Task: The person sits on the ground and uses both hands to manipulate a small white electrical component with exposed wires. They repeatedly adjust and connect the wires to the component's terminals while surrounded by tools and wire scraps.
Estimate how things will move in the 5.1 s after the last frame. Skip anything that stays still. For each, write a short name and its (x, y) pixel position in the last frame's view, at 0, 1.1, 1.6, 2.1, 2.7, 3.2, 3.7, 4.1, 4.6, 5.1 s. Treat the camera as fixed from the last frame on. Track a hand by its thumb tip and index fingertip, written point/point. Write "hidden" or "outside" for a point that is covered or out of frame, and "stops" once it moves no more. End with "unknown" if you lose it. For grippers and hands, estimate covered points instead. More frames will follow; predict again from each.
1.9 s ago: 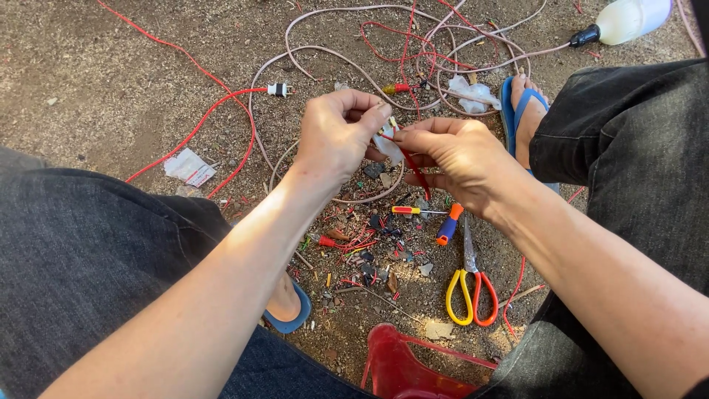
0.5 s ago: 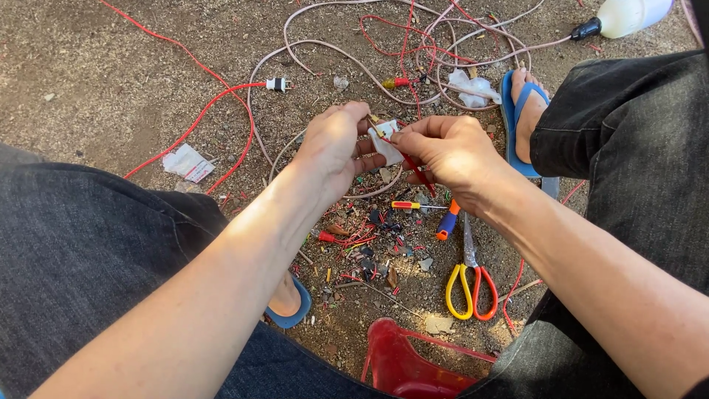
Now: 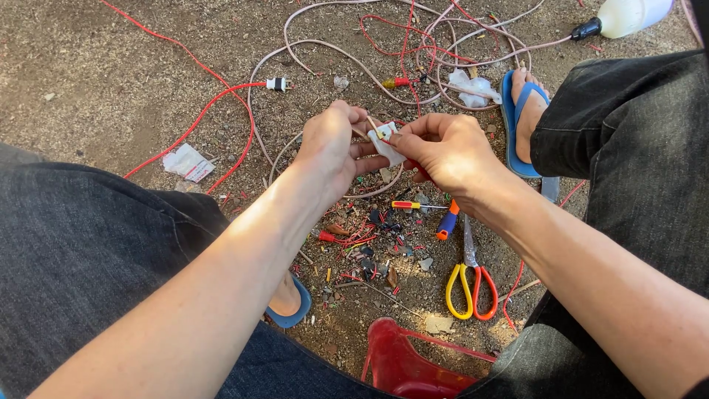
small white plug housing: (387, 143) (386, 141) (389, 127) (391, 128) (394, 133) (393, 132) (393, 133) (397, 127) (403, 123) (405, 131)
red wire with brass prongs: (412, 162) (409, 164) (401, 153) (416, 155) (425, 168) (421, 168) (424, 173) (419, 169) (422, 168) (422, 161)
left hand: (354, 110)/(366, 112) (389, 125)/(379, 112) (383, 111)/(376, 102) (386, 126)/(379, 102) (388, 133)/(383, 107) (378, 114)/(384, 107) (380, 119)/(389, 115) (384, 120)/(386, 116) (386, 116)/(387, 111) (390, 113)/(387, 112)
right hand: (394, 142)/(396, 143) (394, 122)/(392, 124) (413, 103)/(410, 106) (414, 109)/(410, 115) (400, 127)/(407, 123) (402, 131)/(408, 127) (395, 134)/(408, 122) (387, 137)/(398, 127) (387, 130)/(398, 131) (400, 110)/(405, 120)

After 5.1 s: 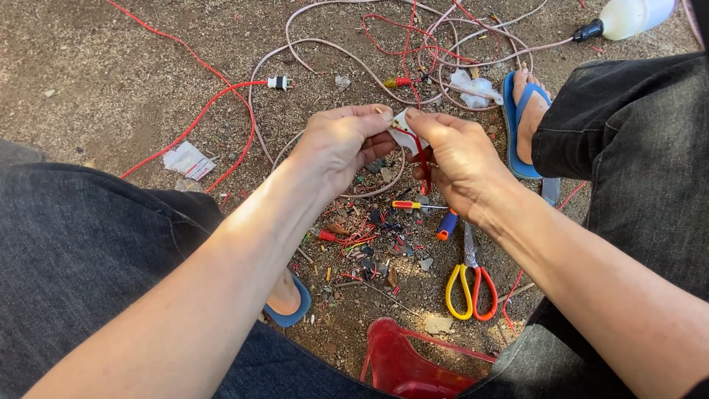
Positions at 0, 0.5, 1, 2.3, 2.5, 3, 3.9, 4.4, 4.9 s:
red wire with brass prongs: (423, 162) (425, 168) (423, 169) (416, 179) (413, 182) (415, 169) stops
left hand: (391, 113)/(388, 112) (383, 108)/(387, 108) (377, 110)/(382, 111) (385, 126)/(379, 116) (383, 129)/(374, 118) (383, 112)/(378, 101) (389, 119)/(388, 112) (391, 120)/(386, 132) (393, 120)/(385, 134)
right hand: (401, 110)/(406, 121) (397, 136)/(404, 127) (394, 138)/(401, 128) (387, 135)/(392, 128) (387, 137)/(390, 127) (388, 126)/(396, 118) (387, 132)/(391, 132) stops

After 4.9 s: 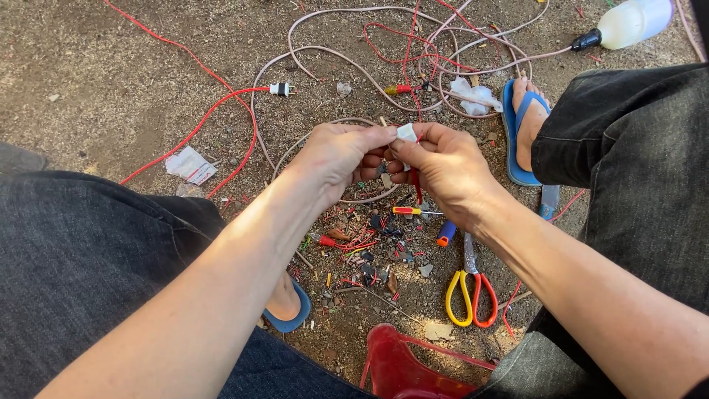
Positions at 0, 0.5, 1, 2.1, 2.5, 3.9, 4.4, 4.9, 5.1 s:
small white plug housing: (407, 135) (387, 145) (391, 144) (400, 148) (400, 150) (389, 123) (391, 131) (386, 128) (385, 126)
red wire with brass prongs: (417, 182) (409, 181) (413, 166) (421, 171) (423, 173) (400, 129) (406, 139) (392, 136) (390, 136)
left hand: (396, 129)/(389, 143) (375, 135)/(369, 146) (380, 131)/(375, 138) (384, 139)/(389, 141) (387, 141)/(392, 146) (374, 114)/(371, 127) (374, 124)/(374, 139) stops
right hand: (391, 143)/(397, 138) (391, 147)/(403, 136) (404, 143)/(404, 132) (410, 147)/(411, 143) (414, 149)/(412, 143) (376, 167)/(357, 157) (373, 171)/(363, 173) (393, 146)/(389, 142) (388, 155)/(379, 153)

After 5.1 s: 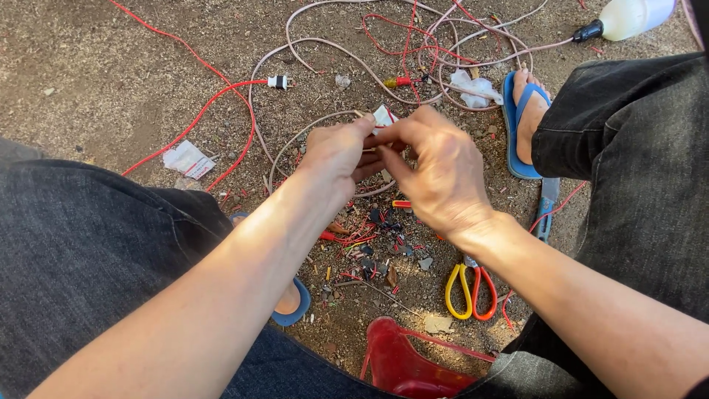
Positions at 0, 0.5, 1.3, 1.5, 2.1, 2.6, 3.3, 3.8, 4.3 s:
small white plug housing: (383, 117) (379, 124) (394, 153) (391, 152) (390, 151) (390, 161) (393, 159) (393, 152) (389, 141)
red wire with brass prongs: (388, 127) (381, 133) (408, 171) (406, 172) (402, 172) (405, 175) (407, 174) (409, 166) (408, 163)
left hand: (368, 116)/(369, 130) (366, 119)/(369, 133) (383, 131)/(382, 140) (381, 130)/(379, 139) (379, 132)/(374, 134) (379, 140)/(387, 122) (386, 137)/(388, 126) (388, 119)/(387, 116) (381, 107)/(380, 106)
right hand: (386, 146)/(377, 145) (391, 144)/(384, 141) (406, 122)/(406, 127) (406, 120)/(403, 129) (405, 119)/(401, 129) (397, 132)/(395, 137) (398, 132)/(395, 137) (399, 127)/(396, 133) (401, 117)/(393, 117)

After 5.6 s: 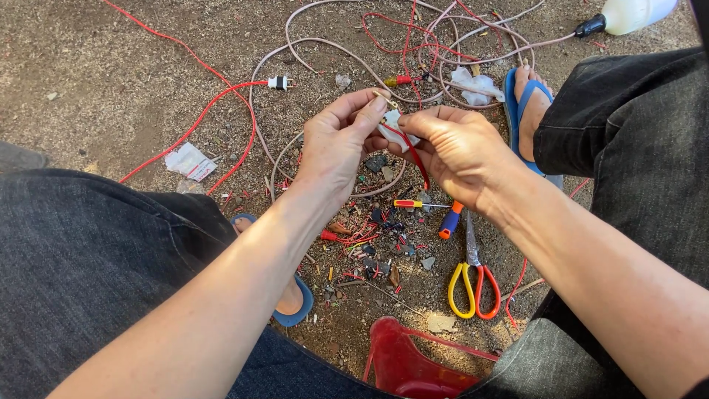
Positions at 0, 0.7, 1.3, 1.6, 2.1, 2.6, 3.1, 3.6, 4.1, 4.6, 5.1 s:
small white plug housing: (395, 131) (395, 133) (393, 138) (394, 144) (393, 140) (394, 143) (394, 142) (394, 143) (394, 144) (396, 153) (397, 150)
red wire with brass prongs: (418, 160) (419, 162) (420, 162) (410, 156) (407, 150) (407, 154) (407, 152) (407, 153) (416, 164) (413, 170) (416, 170)
left hand: (381, 98)/(381, 90) (384, 102)/(384, 92) (384, 107)/(386, 101) (385, 113)/(387, 111) (387, 113)/(390, 117) (385, 117)/(387, 121) (386, 114)/(389, 117) (386, 116)/(388, 119) (382, 118)/(383, 118) (383, 124)/(387, 122) (389, 108)/(391, 112)
right hand: (401, 121)/(409, 118) (399, 125)/(406, 122) (399, 126)/(404, 127) (405, 133)/(402, 134) (410, 131)/(401, 135) (408, 132)/(402, 139) (409, 131)/(405, 138) (404, 130)/(409, 123) (404, 126)/(403, 122) (398, 127)/(398, 134) (398, 126)/(400, 131)

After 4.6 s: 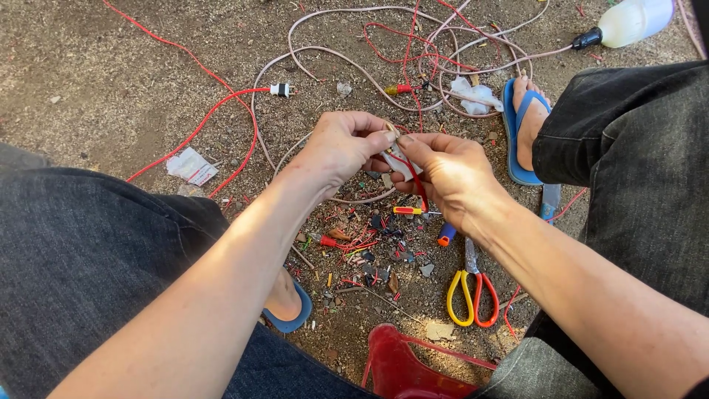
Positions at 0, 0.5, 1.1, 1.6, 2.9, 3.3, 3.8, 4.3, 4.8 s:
small white plug housing: (400, 162) (401, 159) (398, 155) (396, 151) (393, 147) (391, 148) (394, 152) stops
left hand: (388, 133)/(391, 131) (394, 118)/(395, 122) (388, 119)/(391, 123) (383, 118)/(387, 122) (383, 116)/(389, 120) (380, 117)/(386, 123) (383, 121)/(388, 125) stops
right hand: (402, 137)/(403, 144) (403, 136)/(404, 140) (402, 133)/(403, 139) (404, 136)/(404, 140) (408, 145)/(407, 127) (406, 143)/(407, 131) (405, 143)/(407, 132) (405, 145)/(412, 133) (401, 142)/(405, 137)

